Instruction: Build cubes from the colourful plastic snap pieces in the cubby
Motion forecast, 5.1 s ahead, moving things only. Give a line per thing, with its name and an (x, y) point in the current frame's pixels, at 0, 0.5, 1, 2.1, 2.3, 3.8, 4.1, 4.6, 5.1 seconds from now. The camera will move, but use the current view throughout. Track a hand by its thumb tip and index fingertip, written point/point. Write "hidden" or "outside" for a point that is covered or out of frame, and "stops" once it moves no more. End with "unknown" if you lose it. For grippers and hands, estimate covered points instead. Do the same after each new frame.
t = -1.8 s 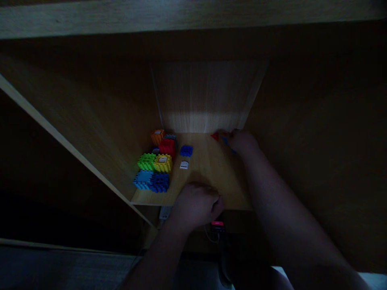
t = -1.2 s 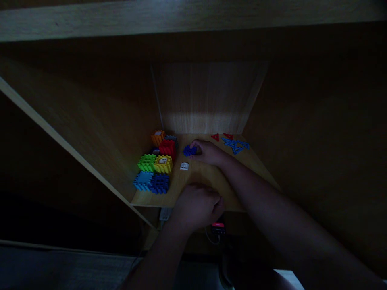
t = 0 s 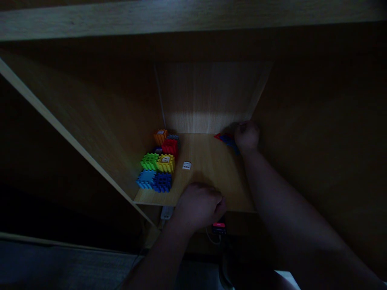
dark blue square snap piece: (239, 137) (250, 140) stops
small white window piece: (187, 166) (187, 166) (189, 163) (194, 156) hidden (220, 149) stops
dark blue snap cube: (162, 182) (162, 182) (162, 182) (162, 182) (162, 182) (162, 183) (181, 178) (209, 150) (208, 147)
left hand: (221, 201)/(216, 207) (221, 202)/(215, 206) (221, 201)/(215, 206) (221, 202)/(216, 206) (221, 202)/(216, 206) outside/(264, 289) (285, 280)/(261, 272) (226, 207)/(218, 212) (224, 203)/(216, 208)
right hand: (239, 128)/(239, 125) (191, 161)/(189, 153) (194, 166)/(193, 161) (193, 160)/(192, 159) unknown

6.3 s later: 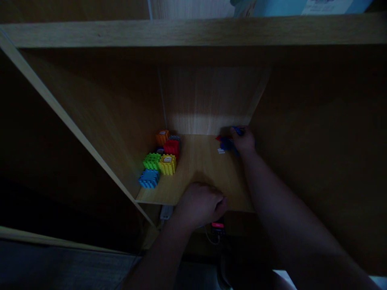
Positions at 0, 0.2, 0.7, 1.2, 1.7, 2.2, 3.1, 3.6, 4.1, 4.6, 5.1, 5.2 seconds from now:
dark blue snap cube: (238, 131) (239, 131) (239, 133) (239, 134) (237, 135) (237, 134) (237, 135) (240, 134) (242, 136) (236, 132) (228, 132) (232, 132)
right hand: (231, 128)/(236, 129) (233, 129)/(237, 130) (232, 130)/(237, 131) (233, 131)/(237, 132) (232, 132)/(237, 132) (231, 132)/(236, 133) (232, 132)/(236, 132) (235, 133)/(241, 133) (235, 137)/(242, 138) (231, 133)/(237, 131) (221, 133)/(228, 129) (225, 130)/(231, 128)

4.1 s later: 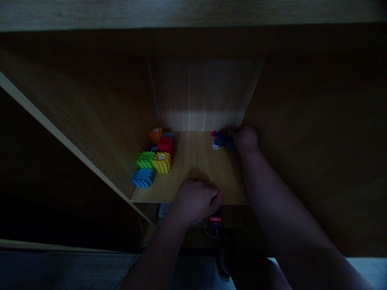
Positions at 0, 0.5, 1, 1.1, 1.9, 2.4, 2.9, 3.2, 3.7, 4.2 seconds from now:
dark blue snap cube: (236, 130) (230, 128) (223, 128) (226, 127) (225, 132) (223, 136) stops
right hand: (230, 132)/(237, 133) (225, 128)/(232, 126) (216, 129)/(222, 125) (219, 126)/(226, 124) (201, 129)/(198, 128) (167, 168)/(164, 160) (166, 166)/(164, 163) (166, 165)/(166, 163) (166, 169)/(160, 161) (164, 169)/(161, 162)

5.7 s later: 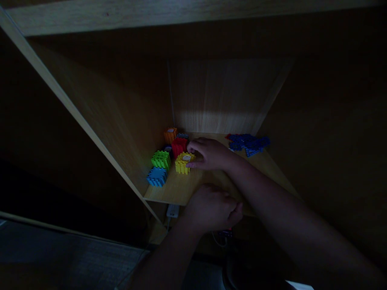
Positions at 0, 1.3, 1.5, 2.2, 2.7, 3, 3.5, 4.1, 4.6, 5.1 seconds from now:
yellow snap cube: (184, 163) (183, 163) (183, 163) (185, 162) (195, 158) (206, 151) (204, 153) (207, 150) (242, 125) (251, 124)
right hand: (188, 165)/(190, 155) (185, 174)/(186, 156) (186, 176)/(186, 155) (191, 174)/(188, 154) (203, 169)/(198, 150) (211, 164)/(207, 144) (198, 163)/(190, 149) (205, 158)/(203, 153) (237, 125)/(241, 123) (246, 123)/(247, 122)

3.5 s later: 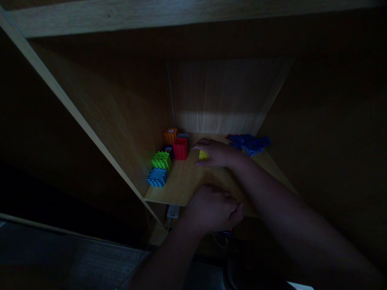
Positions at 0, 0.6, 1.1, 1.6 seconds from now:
yellow snap cube: (204, 153) (207, 151) (242, 125) (251, 124)
right hand: (198, 163)/(190, 150) (205, 158)/(203, 153) (237, 125)/(241, 123) (246, 123)/(247, 122)

